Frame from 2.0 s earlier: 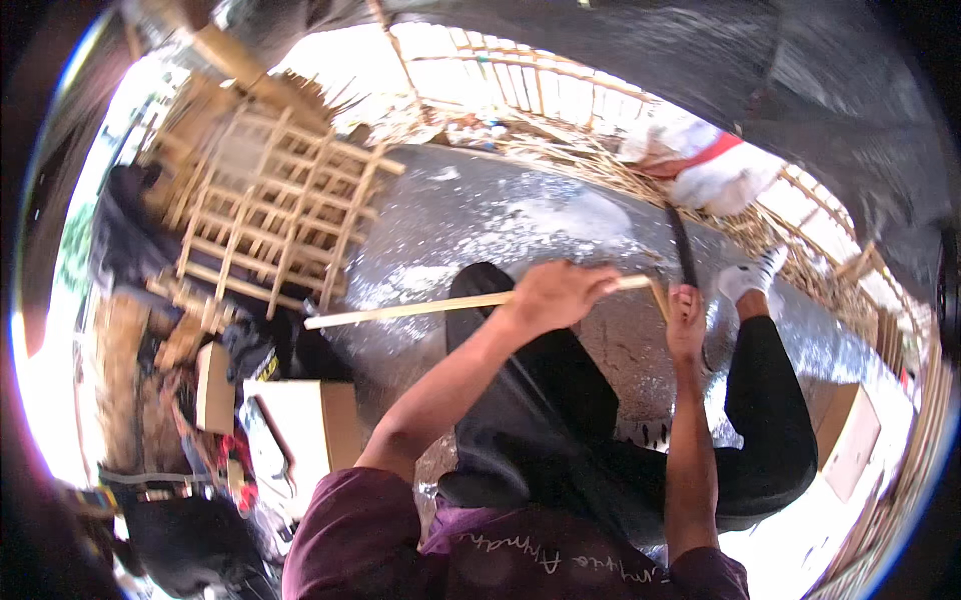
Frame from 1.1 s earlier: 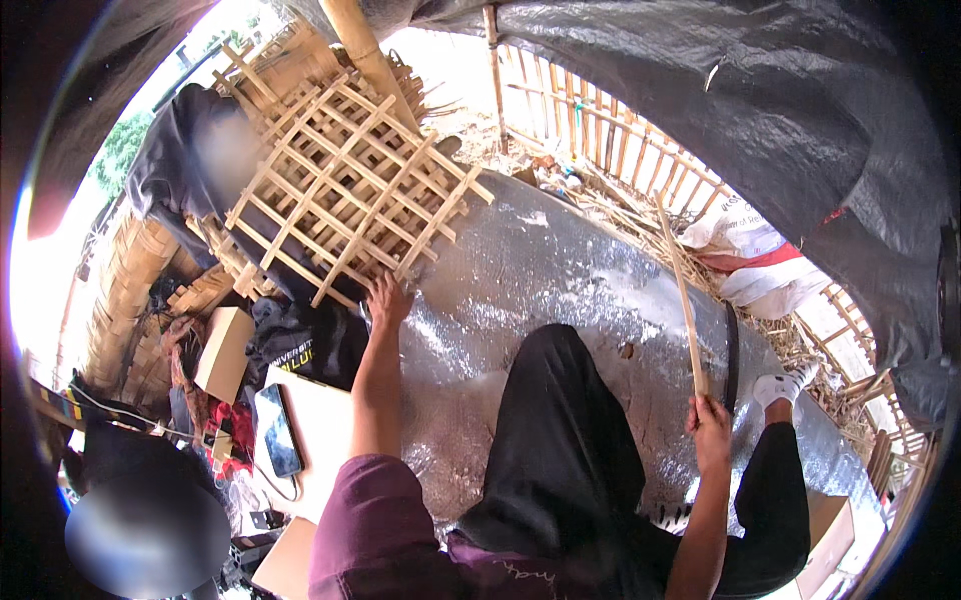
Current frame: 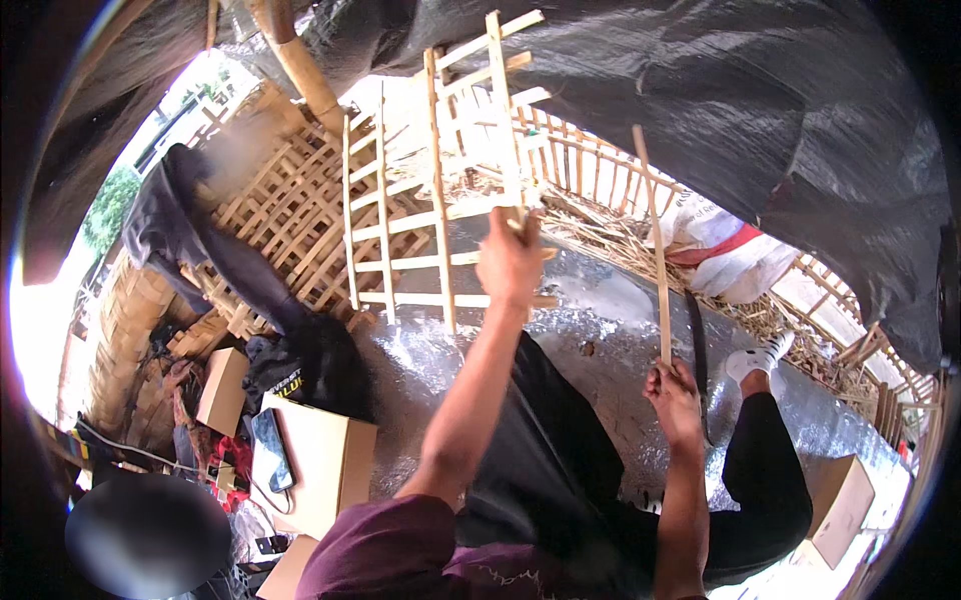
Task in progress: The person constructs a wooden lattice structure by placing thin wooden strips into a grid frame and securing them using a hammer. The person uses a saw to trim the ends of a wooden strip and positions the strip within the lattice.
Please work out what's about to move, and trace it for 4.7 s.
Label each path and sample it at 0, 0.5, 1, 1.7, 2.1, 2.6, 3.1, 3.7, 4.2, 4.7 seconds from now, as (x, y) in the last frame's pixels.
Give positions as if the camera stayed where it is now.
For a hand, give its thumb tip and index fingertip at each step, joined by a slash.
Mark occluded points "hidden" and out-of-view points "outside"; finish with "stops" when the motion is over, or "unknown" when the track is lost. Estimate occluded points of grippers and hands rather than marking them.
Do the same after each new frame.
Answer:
long thin bamboo strip: (661, 270) (709, 269) (663, 304) (612, 325) (573, 338) (551, 352) (554, 343) (540, 360) (543, 382) (538, 381)
bamboo lattice panel: (438, 187) (558, 263) (574, 280) (576, 295) (580, 301) (568, 295) (582, 290) stops
left hand: (534, 215)/(512, 218) (636, 285)/(620, 293) (633, 327)/(617, 324) (615, 393)/(615, 375) (514, 312)/(506, 303) (478, 336)/(480, 321) (500, 304)/(504, 294) (490, 281)/(481, 274) (501, 300)/(495, 284) (493, 299)/(480, 286)
right hand: (665, 368)/(659, 363) (685, 366)/(685, 366) (652, 380)/(661, 372) (628, 385)/(636, 369) (602, 416)/(613, 402) (587, 441)/(589, 421) (593, 417)/(600, 409) (591, 444)/(598, 437) (593, 476)/(601, 469) (584, 462)/(602, 472)

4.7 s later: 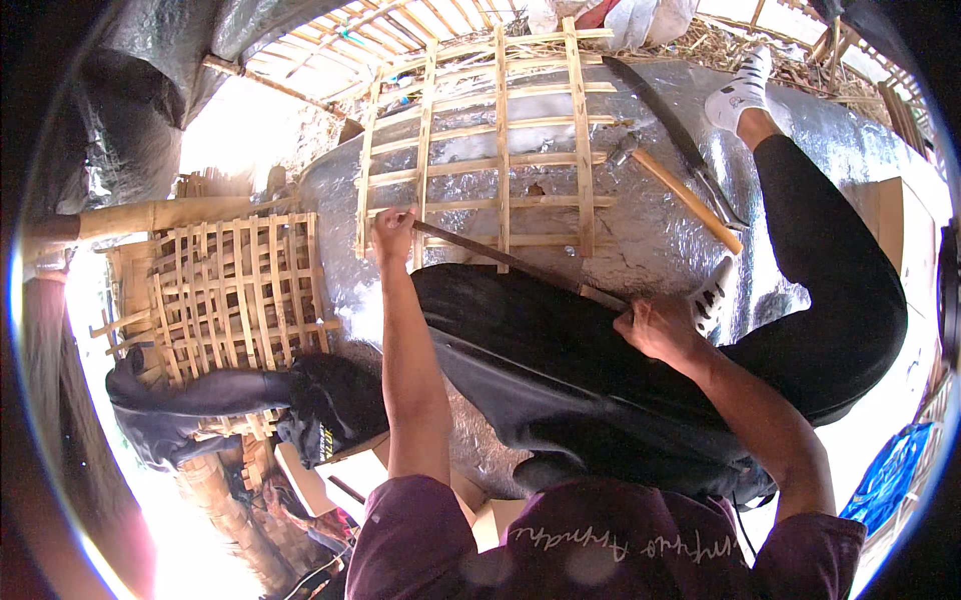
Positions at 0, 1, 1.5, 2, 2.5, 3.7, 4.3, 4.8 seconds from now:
long thin bamboo strip: (512, 261) (499, 238) (506, 243) (508, 241) (521, 241) (510, 237) (520, 222) (514, 224)
left hand: (413, 211)/(393, 209) (409, 195)/(397, 189) (432, 191)/(413, 181) (432, 191)/(411, 184) (447, 184)/(421, 177) (444, 190)/(418, 183) (440, 188)/(416, 185) (428, 186)/(411, 183)
right hand: (615, 322)/(642, 317) (577, 297)/(581, 286) (583, 302)/(595, 304) (582, 297)/(594, 300) (587, 292)/(599, 293) (573, 296)/(585, 290) (598, 268)/(593, 245) (589, 272)/(585, 254)

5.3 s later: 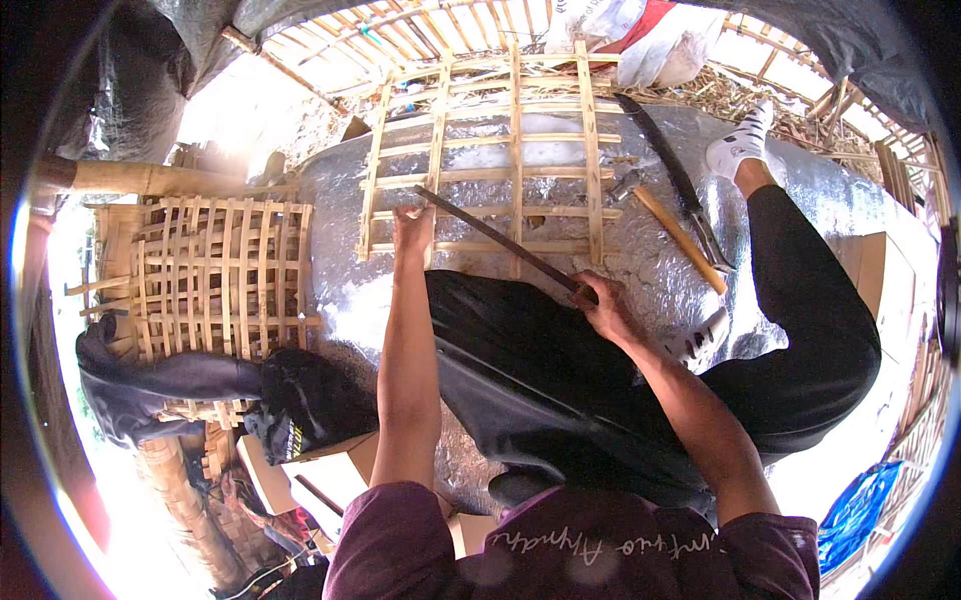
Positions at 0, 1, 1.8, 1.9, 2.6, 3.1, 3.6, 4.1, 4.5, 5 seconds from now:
long thin bamboo strip: (506, 243) (461, 242) (459, 250) (456, 252) (469, 240) stops
left hand: (431, 204)/(411, 209) (417, 213)/(409, 216) (417, 214)/(379, 205) (414, 215)/(375, 207) (423, 209)/(382, 208) (422, 210)/(384, 198) (423, 208)/(386, 202) (427, 210)/(387, 203) (430, 212)/(385, 203) (443, 223)/(387, 204)
right hand: (576, 293)/(572, 278) (523, 278)/(512, 262) (524, 286)/(515, 271) (523, 287)/(513, 272) (526, 282)/(518, 263) (530, 278)/(520, 258) stops

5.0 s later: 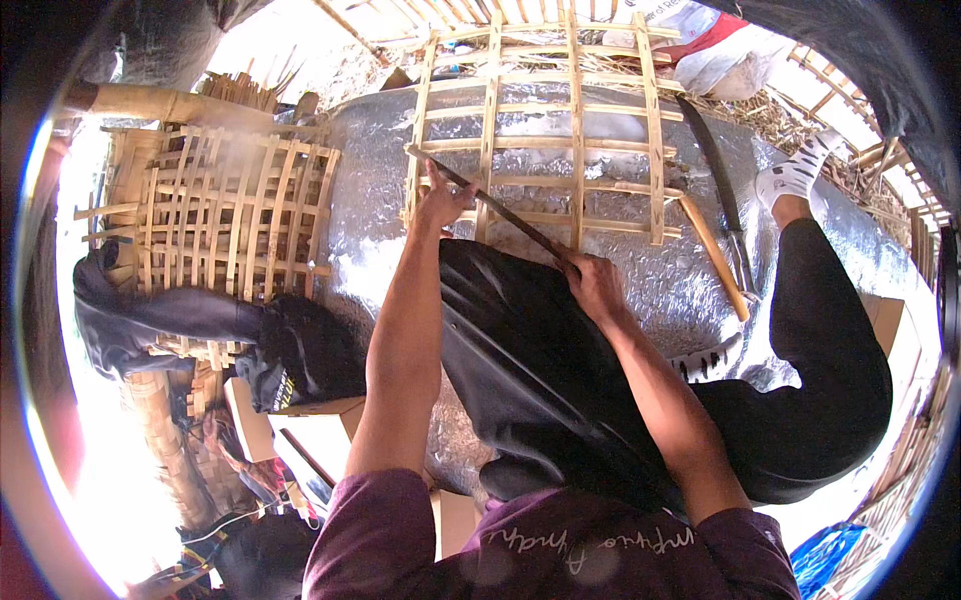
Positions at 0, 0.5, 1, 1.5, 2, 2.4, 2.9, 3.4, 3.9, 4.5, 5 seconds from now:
long thin bamboo strip: (508, 214) (503, 212) (652, 112) (579, 113) (531, 77) (411, 124) (543, 113) (615, 133) (610, 154) (637, 171) (633, 169)
bamboo lattice panel: (541, 123) (541, 123) (540, 121) (499, 126) (418, 126) (299, 142) (334, 155) stops
left hand: (479, 191)/(423, 161) (481, 195)/(422, 161) (455, 210)/(438, 196) (407, 200)/(389, 202) (317, 202)/(297, 188) (210, 219)/(197, 213) (301, 203)/(270, 185) (602, 237)/(602, 206) (454, 186)/(443, 173) (555, 233)/(549, 216) (631, 222)/(623, 206)
right hand: (566, 263)/(556, 243) (564, 263)/(558, 245) (649, 206)/(666, 208) (596, 223)/(615, 222) (538, 211)/(554, 207) (434, 212)/(454, 205) (599, 196)/(606, 190) (648, 226)/(654, 215) (622, 235)/(623, 227) (641, 238)/(646, 221) (613, 250)/(627, 230)

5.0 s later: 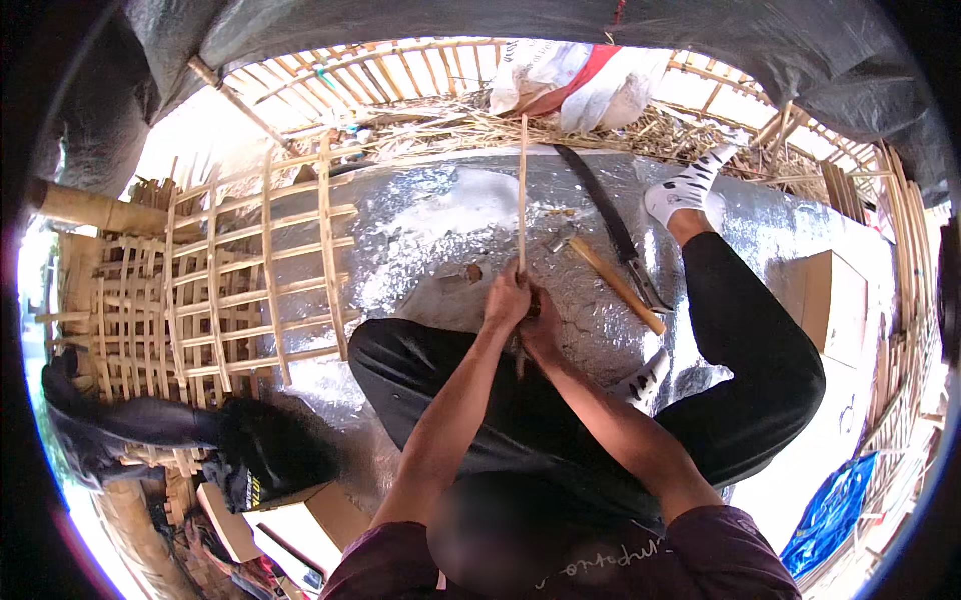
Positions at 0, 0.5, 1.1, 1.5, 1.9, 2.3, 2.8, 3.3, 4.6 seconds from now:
long thin bamboo strip: (522, 225) (517, 218) (496, 215) (502, 237) (504, 236) (502, 235) (501, 236) (347, 237) (248, 376)
dark-bladed hand saw: (616, 225) (611, 220) (641, 210) (604, 214) (580, 216) (574, 205) (572, 210) (589, 189) (587, 195)
left hand: (529, 275)/(521, 262) (498, 245)/(494, 239) (463, 244)/(466, 233) (467, 267)/(464, 260) (465, 270)/(459, 262) (469, 273)/(459, 266) (469, 269)/(458, 261) (355, 239)/(355, 229) (249, 380)/(259, 378)
right hand: (520, 305)/(529, 283) (614, 270)/(643, 250) (628, 268)/(640, 270) (609, 289)/(623, 280) (608, 292)/(622, 280) (612, 281)/(621, 268) (613, 280)/(621, 263) (610, 262)/(620, 256) (611, 262)/(627, 257)

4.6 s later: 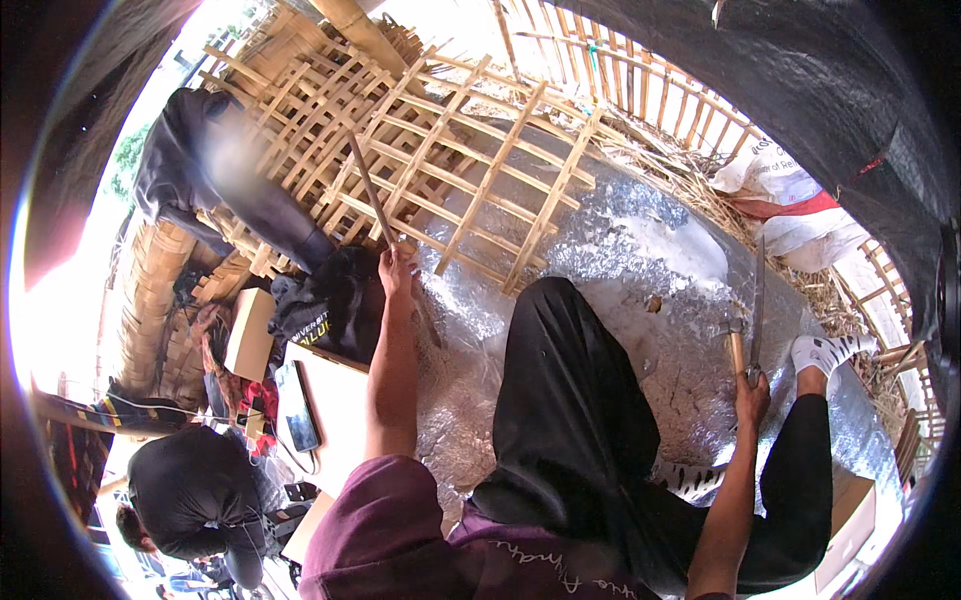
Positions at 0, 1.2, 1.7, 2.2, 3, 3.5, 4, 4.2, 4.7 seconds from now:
left hand: (388, 241)/(396, 246) (385, 224)/(401, 246) (379, 230)/(394, 255) (374, 230)/(390, 253) (373, 233)/(387, 251) (381, 223)/(399, 243) stops

